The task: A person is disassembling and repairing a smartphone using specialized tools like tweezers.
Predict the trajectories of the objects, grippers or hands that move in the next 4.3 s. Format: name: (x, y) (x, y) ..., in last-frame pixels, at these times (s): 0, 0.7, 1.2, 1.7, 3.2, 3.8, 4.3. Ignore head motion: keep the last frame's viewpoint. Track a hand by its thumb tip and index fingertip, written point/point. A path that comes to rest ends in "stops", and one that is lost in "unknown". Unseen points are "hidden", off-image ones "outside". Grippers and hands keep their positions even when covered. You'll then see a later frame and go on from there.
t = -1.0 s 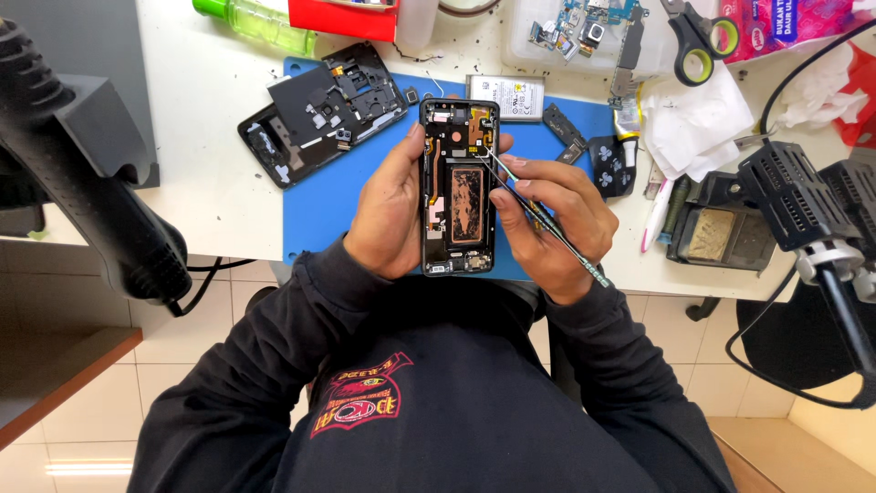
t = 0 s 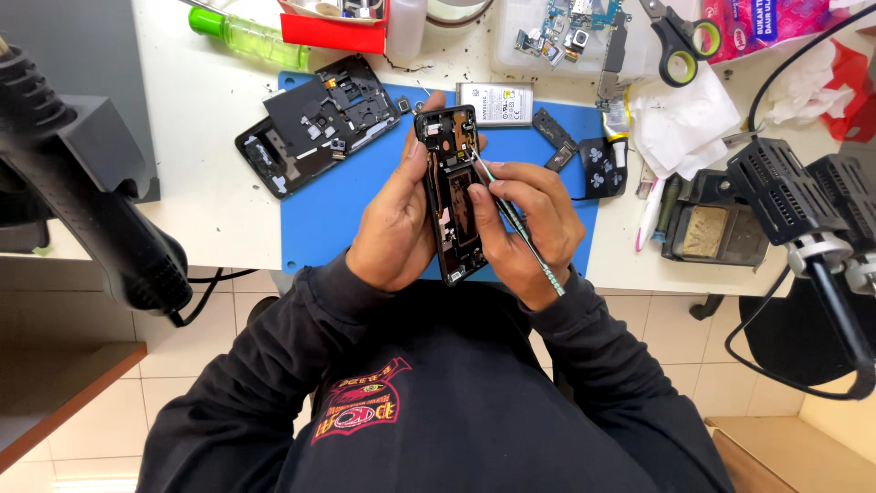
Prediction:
opened black smartphone: (457, 194) (432, 189) (437, 184) (462, 181) (537, 223) (538, 227) (418, 228)
green patterned metal tweezers: (520, 227) (574, 160) (526, 163) (523, 156) (532, 163) stops
black plastic pry card: (602, 167) (602, 167) (602, 167) (602, 167) (623, 168) (661, 201) (523, 252)
left hand: (421, 142)/(441, 96) (383, 128)/(425, 96) (383, 131)/(420, 93) (416, 134)/(483, 119) (550, 187)/(559, 134) (556, 192)/(570, 146) (431, 195)/(442, 176)
right hand: (475, 189)/(492, 190) (570, 181)/(570, 177) (534, 199)/(543, 184) (541, 188)/(545, 167) (587, 191)/(606, 170) (661, 205)/(657, 198) (531, 227)/(522, 218)

